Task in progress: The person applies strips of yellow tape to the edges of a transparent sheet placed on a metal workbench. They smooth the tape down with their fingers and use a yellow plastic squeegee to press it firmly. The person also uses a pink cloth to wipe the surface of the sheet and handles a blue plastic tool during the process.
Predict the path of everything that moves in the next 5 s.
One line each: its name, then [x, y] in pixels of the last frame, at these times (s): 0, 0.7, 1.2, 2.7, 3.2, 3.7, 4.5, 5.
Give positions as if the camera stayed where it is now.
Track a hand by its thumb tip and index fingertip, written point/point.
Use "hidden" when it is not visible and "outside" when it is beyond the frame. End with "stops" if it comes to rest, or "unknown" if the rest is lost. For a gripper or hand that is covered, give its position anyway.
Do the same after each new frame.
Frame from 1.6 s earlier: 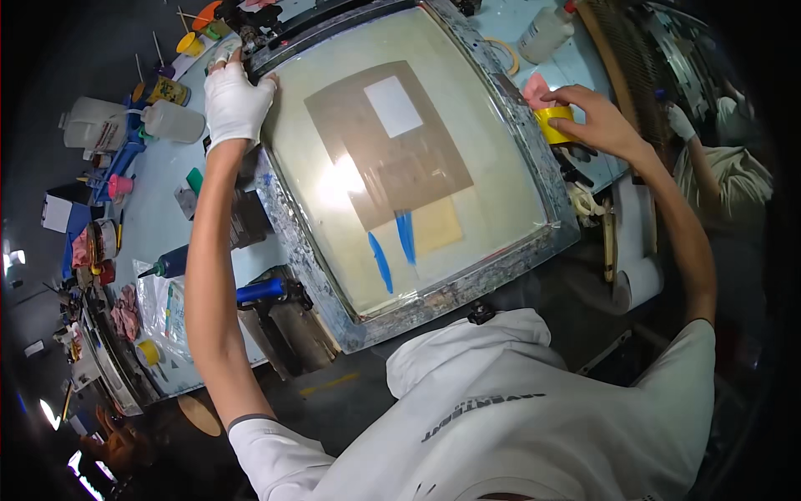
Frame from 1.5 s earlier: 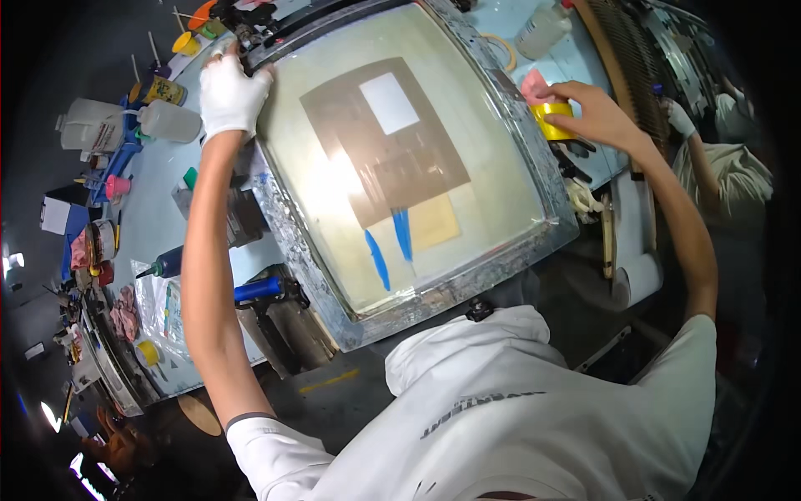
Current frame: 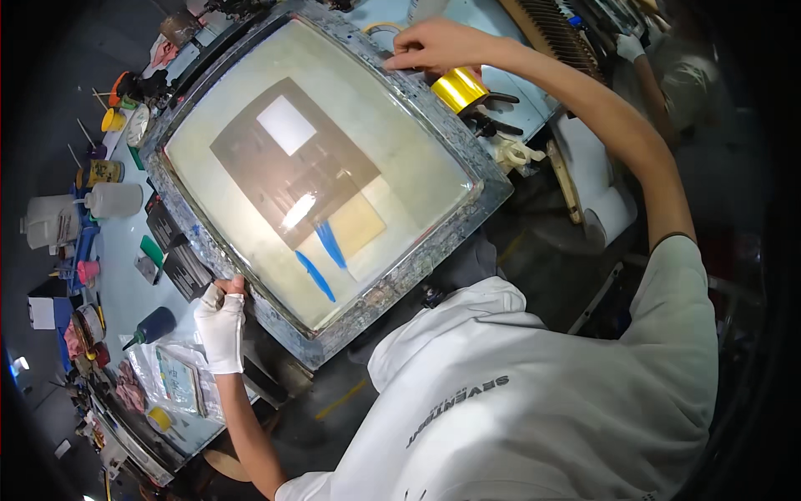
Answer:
small brown cutting blade: [407, 69] [460, 133] [467, 146] stops
clear tape strip: [313, 197] [345, 215] [254, 179] [206, 89] [196, 112] [224, 60] [220, 75] [215, 77]
left hand: [236, 280]/[239, 299] [238, 280]/[243, 295] [176, 285]/[184, 294] [148, 177]/[153, 185] [174, 209]/[182, 216] [165, 139]/[160, 148] [164, 146]/[158, 162] [160, 147]/[155, 166]
right hand: [391, 70]/[416, 63] [463, 144]/[483, 139] [346, 58]/[354, 56] [293, 2]/[304, 2] [271, 24]/[284, 5] outside [302, 15]/[311, 19] [289, 21]/[311, 22]

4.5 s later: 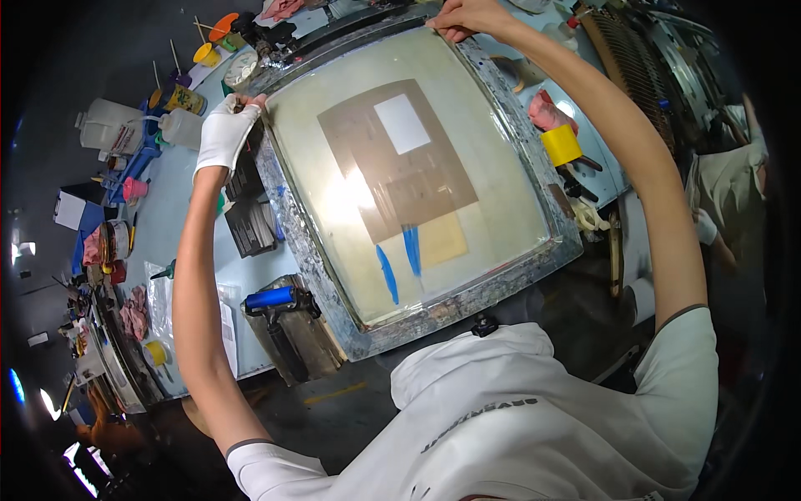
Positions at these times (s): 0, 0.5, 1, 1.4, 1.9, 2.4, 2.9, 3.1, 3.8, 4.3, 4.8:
clear tape strip: [344, 50] [337, 50] [342, 52] [364, 41] [349, 47] [338, 52] [340, 51] [340, 48] [347, 49] stops
left hand: [265, 97]/[253, 111] [259, 97]/[248, 113] [269, 93]/[255, 109] [287, 77]/[267, 94] [278, 89]/[260, 104] [272, 90]/[256, 106] [266, 92]/[258, 107] [270, 99]/[252, 104] [269, 91]/[243, 88] [292, 85]/[252, 88] [265, 94]/[241, 96]
right hand: [436, 23]/[442, 29] [420, 24]/[440, 32] [428, 26]/[436, 26] [456, 27]/[467, 31] [438, 25]/[440, 14] [376, 69]/[386, 52] [278, 123]/[283, 108] [283, 120]/[281, 107] [401, 39]/[419, 20] [326, 91]/[325, 69] [397, 48]/[406, 23]

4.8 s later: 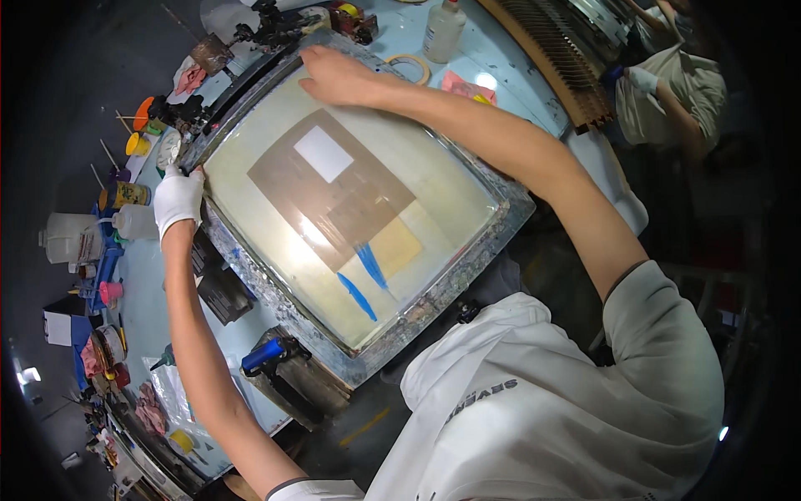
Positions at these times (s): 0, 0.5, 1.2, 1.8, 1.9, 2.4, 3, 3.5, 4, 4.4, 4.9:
yellow tape roll: [482, 100] [482, 100] [493, 143] [471, 97] [466, 108] stops
small brown cutting blade: [501, 168] [501, 168] [501, 168] [501, 168] [501, 168] [496, 151] [434, 114] [426, 105] [417, 95] hidden hidden
clear tape strip: hidden hidden hidden [355, 207] [361, 202] [358, 214] [345, 216] [328, 212] [400, 281] [432, 290] [424, 292]
left hand: [199, 165]/[178, 174] [199, 180]/[187, 179] [405, 198]/[393, 176] [240, 299]/[239, 317] [256, 290]/[255, 309] [256, 291]/[257, 312] [258, 292]/[257, 312] [239, 292]/[240, 307] [288, 357]/[285, 378] [332, 350]/[327, 373] [340, 345]/[334, 370]
right hand: [302, 83]/[304, 56] [415, 89]/[416, 74] [467, 145]/[452, 139] [446, 88]/[447, 81] [441, 96]/[447, 91] [478, 147]/[502, 147] [432, 120]/[449, 116] [405, 120]/[409, 103] [487, 191]/[495, 202] [516, 199]/[540, 209] [493, 196]/[525, 191]

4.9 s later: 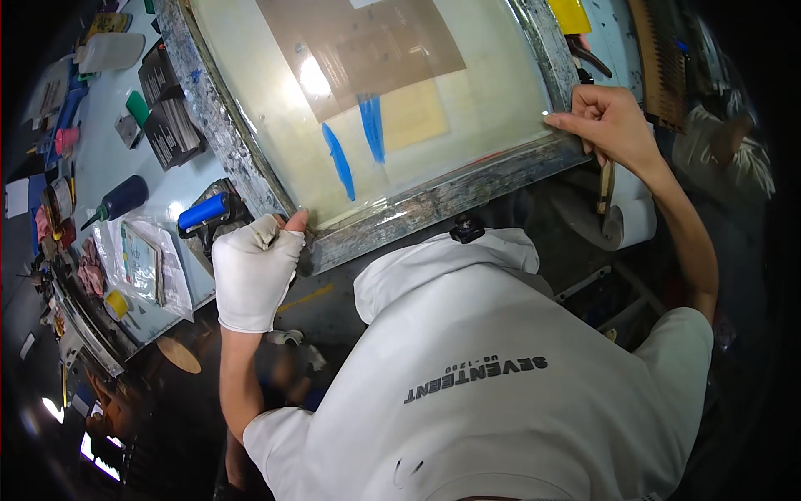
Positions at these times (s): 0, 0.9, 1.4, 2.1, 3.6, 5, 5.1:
clear tape strip: [428, 188] [431, 187] [445, 174] [441, 179] [400, 207] [374, 205] [405, 197]
left hand: [298, 221]/[282, 252] [307, 217]/[278, 246] [427, 146]/[459, 85] [536, 107]/[572, 30] [303, 245]/[293, 256] [334, 227]/[308, 228] [324, 230]/[311, 240]
right hand: [552, 117]/[589, 134] [548, 119]/[592, 125] [542, 120]/[580, 121] [537, 114]/[579, 125] [358, 178]/[345, 161] [344, 195]/[331, 187] [338, 178]/[328, 169]

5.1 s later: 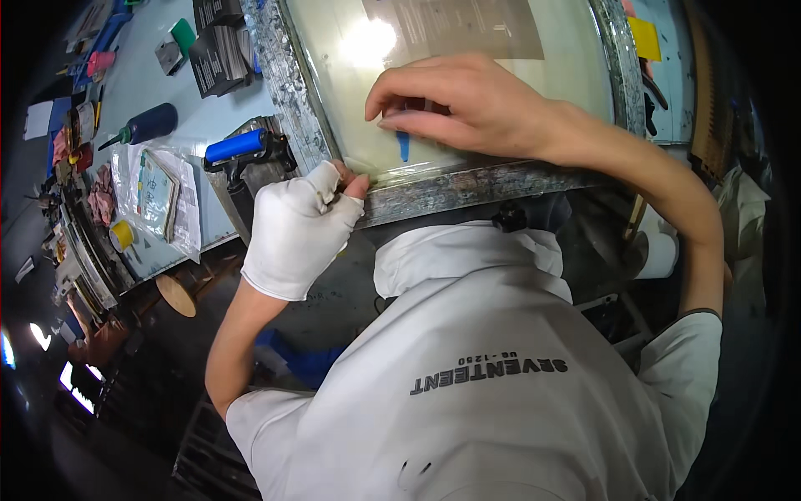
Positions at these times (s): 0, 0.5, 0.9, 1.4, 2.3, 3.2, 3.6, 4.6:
yellow tape roll: [643, 39] [643, 39] [643, 39] [643, 39] [643, 39] [697, 93] [642, 110] hidden
small brown cutting blade: hidden hidden hidden hidden hidden outside outside [625, 26]
clear tape strip: [463, 169] [412, 181] [504, 173] stops
left hand: [365, 187]/[349, 195] [347, 187]/[334, 218] [330, 150]/[327, 151] [386, 230]/[387, 180] [393, 227]/[381, 152] [459, 214]/[460, 150] [564, 88]/[538, 108] [385, 42]/[365, 49]
right hand: [395, 135]/[386, 123] [377, 161]/[397, 135] [362, 163]/[378, 135] [504, 191]/[531, 157] [617, 190]/[617, 140] [679, 70]/[662, 45] [626, 90]/[603, 69] [615, 29]/[629, 40]

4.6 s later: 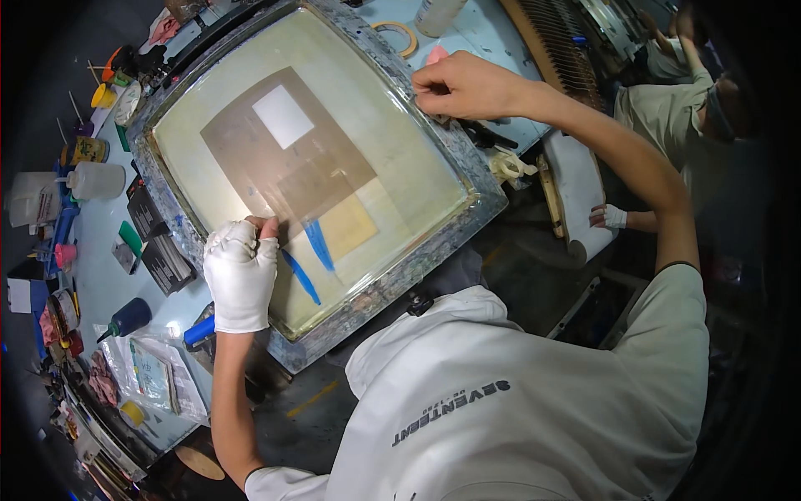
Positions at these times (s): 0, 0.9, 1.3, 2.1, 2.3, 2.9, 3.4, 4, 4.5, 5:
small brown cutting blade: [425, 91] [454, 143] stops
clear tape strip: [347, 163] [299, 149] [280, 144] [282, 148] [281, 144] [282, 141] [281, 138] [274, 129] [286, 151] [303, 151]
left hand: [270, 221]/[260, 231] [231, 194]/[223, 199] [222, 190]/[212, 190] [220, 191]/[211, 195] [221, 189]/[211, 193] [245, 177]/[208, 198] [232, 181]/[208, 202] [216, 163]/[208, 189] [220, 229]/[232, 242] [330, 262]/[333, 232]
right hand: [423, 99]/[439, 97] [372, 98]/[368, 79] [335, 82]/[364, 82] [336, 89]/[364, 88] [333, 89]/[364, 87] [329, 86]/[360, 84] [328, 87]/[364, 84] [329, 87]/[359, 85] [330, 56]/[338, 60] [298, 54]/[294, 56]

